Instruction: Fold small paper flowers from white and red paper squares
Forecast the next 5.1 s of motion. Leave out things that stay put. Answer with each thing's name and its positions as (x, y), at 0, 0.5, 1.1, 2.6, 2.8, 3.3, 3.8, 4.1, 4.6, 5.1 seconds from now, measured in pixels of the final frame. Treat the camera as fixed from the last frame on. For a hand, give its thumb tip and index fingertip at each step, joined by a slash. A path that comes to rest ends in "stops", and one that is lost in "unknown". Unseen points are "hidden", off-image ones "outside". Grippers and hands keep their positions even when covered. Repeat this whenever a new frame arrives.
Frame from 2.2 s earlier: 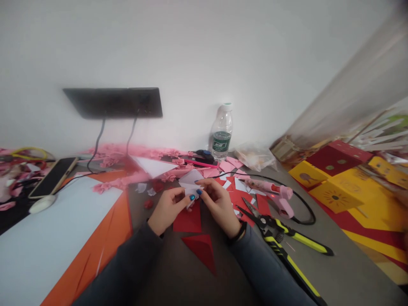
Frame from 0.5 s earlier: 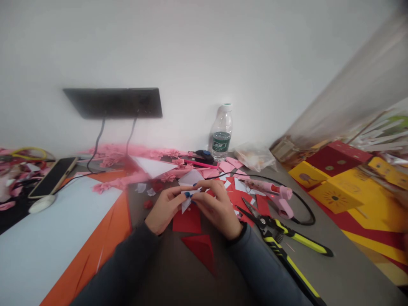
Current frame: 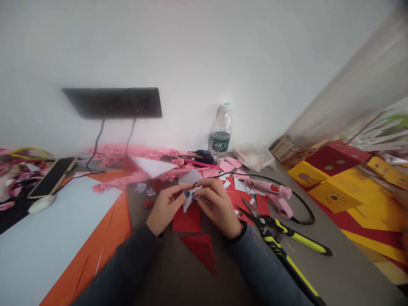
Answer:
small folded white paper: (189, 198) (188, 200) (188, 204) (192, 195) (191, 195) (192, 195) (190, 192) (191, 195) (192, 193) (196, 192)
left hand: (191, 192)/(195, 186) (193, 193)/(193, 189) (194, 195)/(189, 192) (191, 195)/(194, 191) (191, 194)/(194, 190) (192, 195)/(192, 190) (191, 192)/(188, 193) (192, 192)/(192, 194) (192, 198)/(191, 192) (190, 197)/(196, 196)
right hand: (197, 195)/(193, 197) (195, 198)/(190, 199) (195, 201)/(191, 204) (195, 192)/(199, 189) (196, 192)/(198, 190) (195, 192)/(197, 189) (195, 191)/(195, 194) (193, 193)/(194, 201) (197, 192)/(201, 202) (195, 193)/(197, 201)

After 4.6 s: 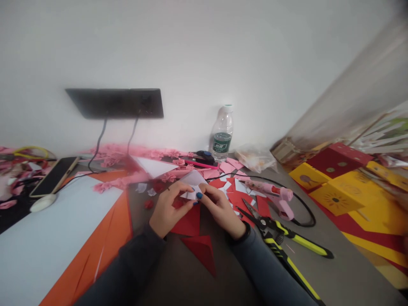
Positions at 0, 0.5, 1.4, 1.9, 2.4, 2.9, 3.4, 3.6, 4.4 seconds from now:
right hand: (198, 192)/(202, 203) (196, 193)/(198, 202) (197, 194)/(195, 203) (196, 193)/(197, 197) stops

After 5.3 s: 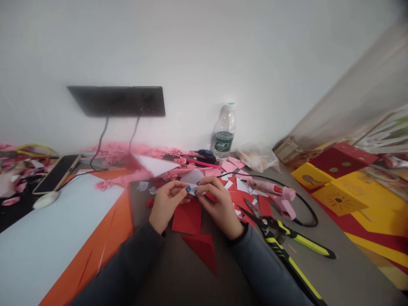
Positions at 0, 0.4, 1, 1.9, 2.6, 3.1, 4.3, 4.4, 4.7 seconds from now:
small folded white paper: (193, 190) (191, 193) (193, 194) (196, 197) (196, 195) (198, 195) (196, 198) stops
left hand: (191, 188)/(189, 187) (193, 191)/(189, 189) (192, 190)/(190, 189) (190, 194)/(192, 189) (192, 195)/(194, 194) (195, 196)/(190, 191) (193, 194)/(190, 188) stops
right hand: (199, 193)/(196, 197) (196, 196)/(194, 199) (195, 195)/(195, 199) (198, 193)/(199, 196) (198, 192)/(202, 193) (198, 192)/(202, 188) (196, 193)/(200, 198) (195, 195)/(200, 201) (196, 195)/(200, 203)

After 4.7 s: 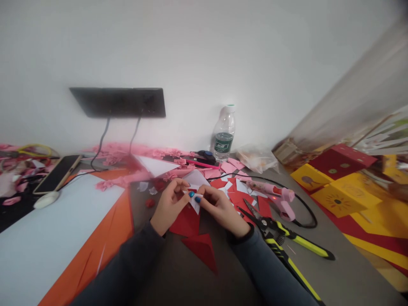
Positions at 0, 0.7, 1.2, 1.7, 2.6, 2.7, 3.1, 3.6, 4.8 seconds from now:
small folded white paper: (194, 200) (190, 193) (190, 194) (192, 195) (194, 194) (194, 194) (193, 191) stops
left hand: (194, 192)/(189, 188) (197, 196)/(193, 194) (198, 197)/(199, 195) (198, 194)/(201, 197) (195, 193)/(199, 196) (196, 194)/(200, 197) (197, 197)/(197, 195) (196, 195)/(193, 196) (192, 190)/(190, 180)
right hand: (196, 196)/(200, 203) (198, 191)/(201, 194) (199, 192)/(198, 194) (201, 194)/(197, 198) (199, 192)/(197, 192) (197, 192)/(198, 196) (199, 192)/(199, 196) (199, 194)/(199, 194) (198, 196)/(194, 200)

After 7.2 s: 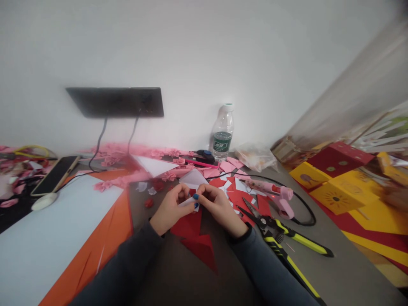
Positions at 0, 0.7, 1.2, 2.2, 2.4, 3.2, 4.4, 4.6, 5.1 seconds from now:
small folded white paper: (190, 201) (189, 200) (193, 188) (195, 194) (194, 195) (190, 190) stops
left hand: (198, 204)/(187, 199) (198, 204)/(193, 196) (194, 193)/(189, 189) (196, 195)/(191, 198) (196, 193)/(193, 194) (190, 188)/(187, 190) (191, 189)/(194, 188) stops
right hand: (194, 193)/(198, 200) (194, 193)/(200, 201) (199, 188)/(203, 194) (199, 191)/(195, 185) (201, 191)/(196, 192) (203, 194)/(196, 196) (196, 190)/(197, 197) (195, 191)/(196, 196) (194, 193)/(196, 198)

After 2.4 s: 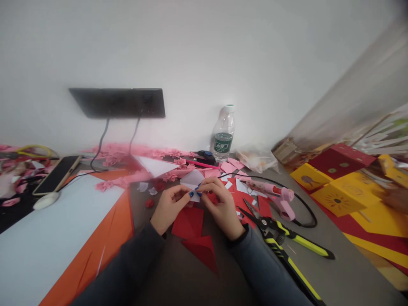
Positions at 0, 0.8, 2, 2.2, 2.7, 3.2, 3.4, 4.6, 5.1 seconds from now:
left hand: (196, 194)/(194, 195) (191, 188)/(188, 190) (192, 190)/(195, 188) (192, 190)/(194, 188) (191, 190)/(192, 189) (194, 195)/(193, 194) (194, 194)/(193, 193) (200, 200)/(200, 202) (199, 197)/(202, 194)

